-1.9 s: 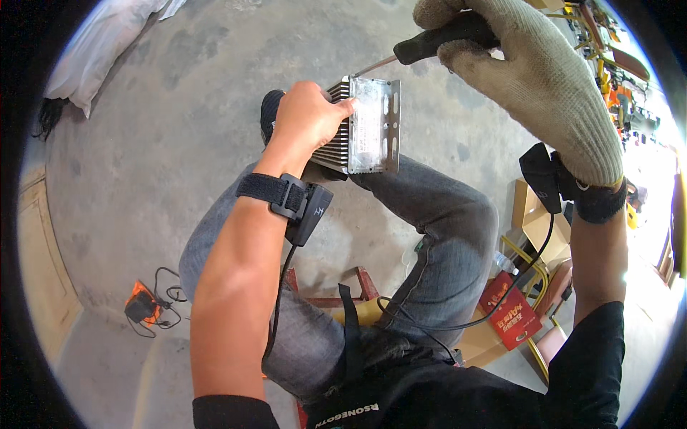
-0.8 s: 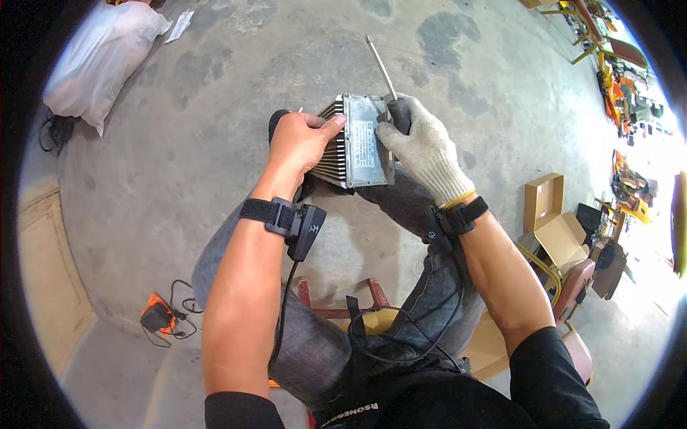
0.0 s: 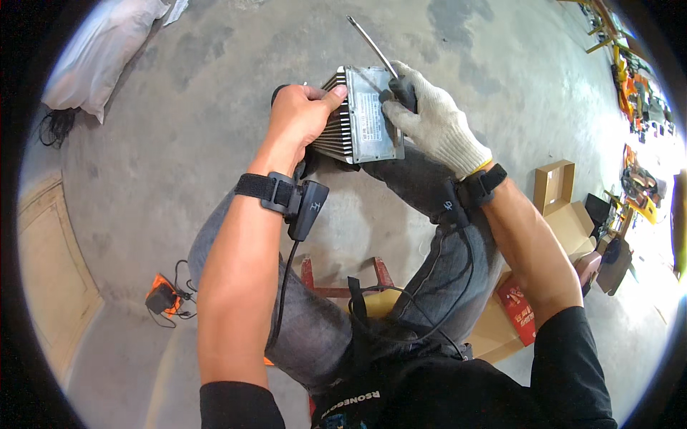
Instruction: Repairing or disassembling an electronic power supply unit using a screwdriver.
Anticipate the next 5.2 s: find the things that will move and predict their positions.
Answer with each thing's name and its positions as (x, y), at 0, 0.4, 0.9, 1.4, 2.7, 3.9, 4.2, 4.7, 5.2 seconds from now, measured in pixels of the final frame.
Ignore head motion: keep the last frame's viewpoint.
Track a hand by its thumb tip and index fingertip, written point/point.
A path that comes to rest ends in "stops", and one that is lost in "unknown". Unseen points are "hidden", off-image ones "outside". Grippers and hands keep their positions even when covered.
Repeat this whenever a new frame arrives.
finned aluminum power supply unit: (357, 116) (347, 125) (345, 130) (342, 115) stops
black and red screwdriver: (393, 75) (381, 87) (380, 98) (391, 113) (455, 196) (454, 222) (457, 222) (463, 211) (460, 204)
small metal screw: (306, 84) (305, 88) hidden hidden (350, 192) (368, 193) (366, 192) (374, 195) (373, 195)
left hand: (343, 90)/(332, 106) (330, 99)/(320, 111) (319, 151)/(314, 150) (334, 169)/(327, 158) (344, 195)/(350, 190) (360, 193)/(367, 188) (357, 191)/(365, 186) (366, 194)/(373, 191) (369, 193)/(375, 193)
right hand: (388, 104)/(396, 70) (380, 117)/(391, 77) (376, 130)/(390, 86) (381, 149)/(393, 109) (471, 228)/(468, 187) (496, 257)/(486, 218) (499, 259)/(489, 219) (516, 223)/(515, 184) (515, 210)/(524, 168)

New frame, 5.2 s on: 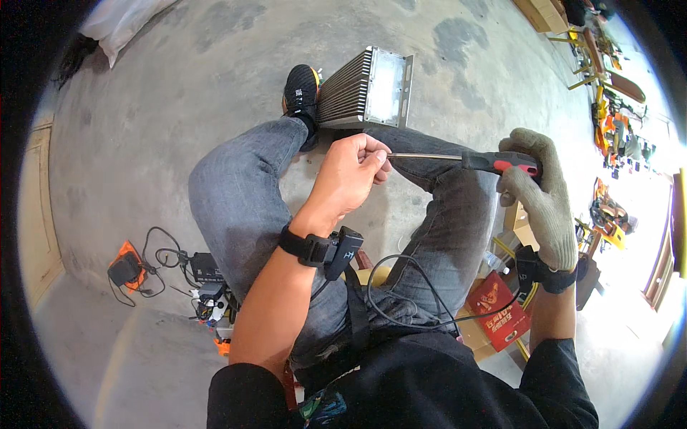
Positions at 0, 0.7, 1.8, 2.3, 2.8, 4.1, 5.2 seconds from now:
black and red screwdriver: (467, 160) (473, 138) (471, 110) (468, 109) (458, 110) (458, 100) (437, 100)
small metal screw: (388, 156) (393, 140) (392, 106) (390, 109) (386, 114) (381, 103) (368, 113)
left hand: (384, 153)/(389, 155) (385, 140)/(392, 145) (403, 111)/(414, 117) (406, 112)/(412, 110) (410, 114)/(414, 112) (408, 105)/(411, 102) (407, 108)/(419, 112)
right hand: (512, 161)/(515, 137) (518, 139)/(520, 119) (515, 115)/(521, 98) (510, 112)/(517, 96) (499, 112)/(508, 93) (502, 105)/(508, 85) (471, 104)/(480, 74)

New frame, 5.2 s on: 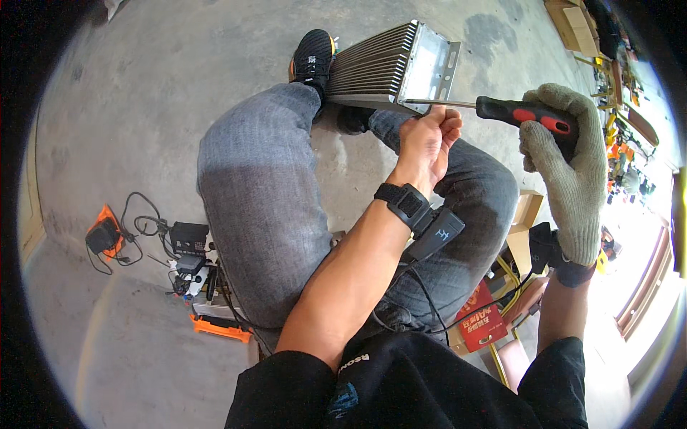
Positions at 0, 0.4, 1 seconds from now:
black and red screwdriver: (488, 107) (480, 95) (466, 76)
right hand: (527, 124)/(541, 93) (522, 111)/(530, 63) (521, 80)/(494, 22)

